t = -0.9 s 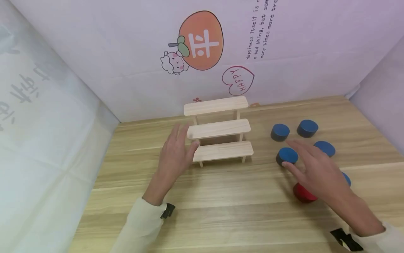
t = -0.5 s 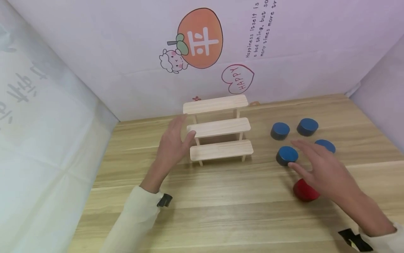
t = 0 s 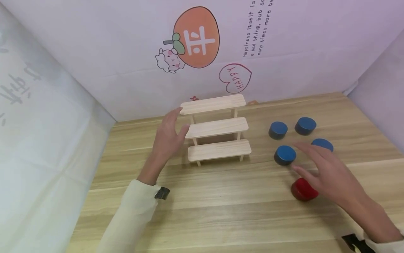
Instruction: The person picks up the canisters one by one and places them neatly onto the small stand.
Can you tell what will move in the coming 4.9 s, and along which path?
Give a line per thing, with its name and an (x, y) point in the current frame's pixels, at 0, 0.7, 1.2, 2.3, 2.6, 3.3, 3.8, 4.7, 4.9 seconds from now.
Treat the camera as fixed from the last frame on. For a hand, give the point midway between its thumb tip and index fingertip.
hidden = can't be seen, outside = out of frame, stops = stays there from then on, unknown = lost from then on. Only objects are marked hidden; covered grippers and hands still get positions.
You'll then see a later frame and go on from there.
round blue canister: (333, 176) (333, 176) (333, 176) (333, 176) (333, 176) (333, 176) (333, 176) (331, 170) (327, 166)
left hand: (189, 116) (187, 110) stops
right hand: (297, 158) (311, 165) (319, 170) (335, 174) (345, 174) (343, 176) (334, 177) (336, 169) (331, 166)

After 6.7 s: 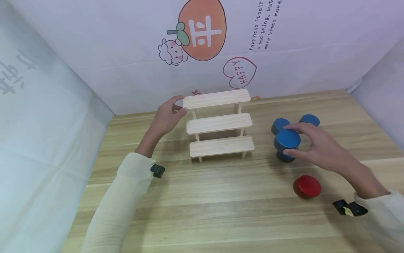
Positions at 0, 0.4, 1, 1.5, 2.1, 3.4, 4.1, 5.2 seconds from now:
round blue canister: (287, 141) (283, 138) (270, 133) (261, 125) (247, 118) (217, 107) (204, 98) (196, 95)
right hand: (289, 141) (284, 138) (271, 133) (262, 124) (247, 117) (217, 106) (205, 97) (196, 93)

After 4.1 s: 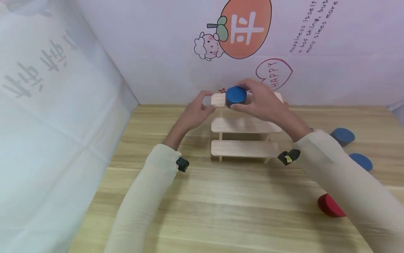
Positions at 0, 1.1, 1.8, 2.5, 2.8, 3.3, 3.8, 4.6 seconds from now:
round blue canister: (236, 98) (226, 93) stops
right hand: (237, 96) (228, 92) (240, 90) (263, 92) (273, 97) (291, 108) (301, 117) (323, 129)

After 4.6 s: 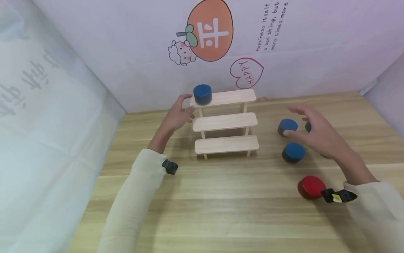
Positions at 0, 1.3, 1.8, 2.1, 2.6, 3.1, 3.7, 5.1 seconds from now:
right hand: (290, 119) (332, 134) (340, 144) (341, 149) (343, 156) (338, 169) (332, 178) (312, 188)

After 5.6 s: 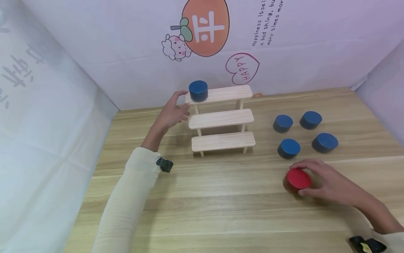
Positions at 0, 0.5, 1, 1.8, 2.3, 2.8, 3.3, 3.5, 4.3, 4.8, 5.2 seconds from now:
round red canister: (297, 181) (291, 178) (280, 171) (274, 168) (267, 159) (263, 146) (262, 133) (261, 130) (254, 109) (249, 99) (245, 93)
right hand: (298, 181) (291, 178) (280, 171) (273, 169) (267, 160) (263, 146) (262, 133) (261, 130) (255, 108) (251, 98) (246, 91)

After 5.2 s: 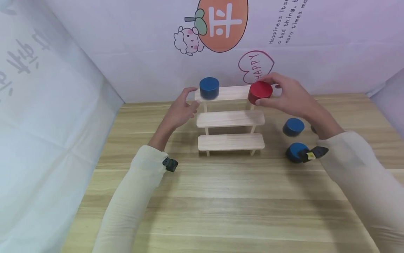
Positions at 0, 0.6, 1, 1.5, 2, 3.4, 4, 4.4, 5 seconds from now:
round red canister: (260, 93) (253, 86) (250, 85) stops
left hand: (202, 94) (202, 94) (202, 94) (202, 94) (203, 94) (204, 97) (204, 105) (205, 109) (205, 114)
right hand: (261, 91) (254, 83) (252, 81) (251, 82) (260, 87) (293, 118) (304, 123) (310, 124) (323, 130)

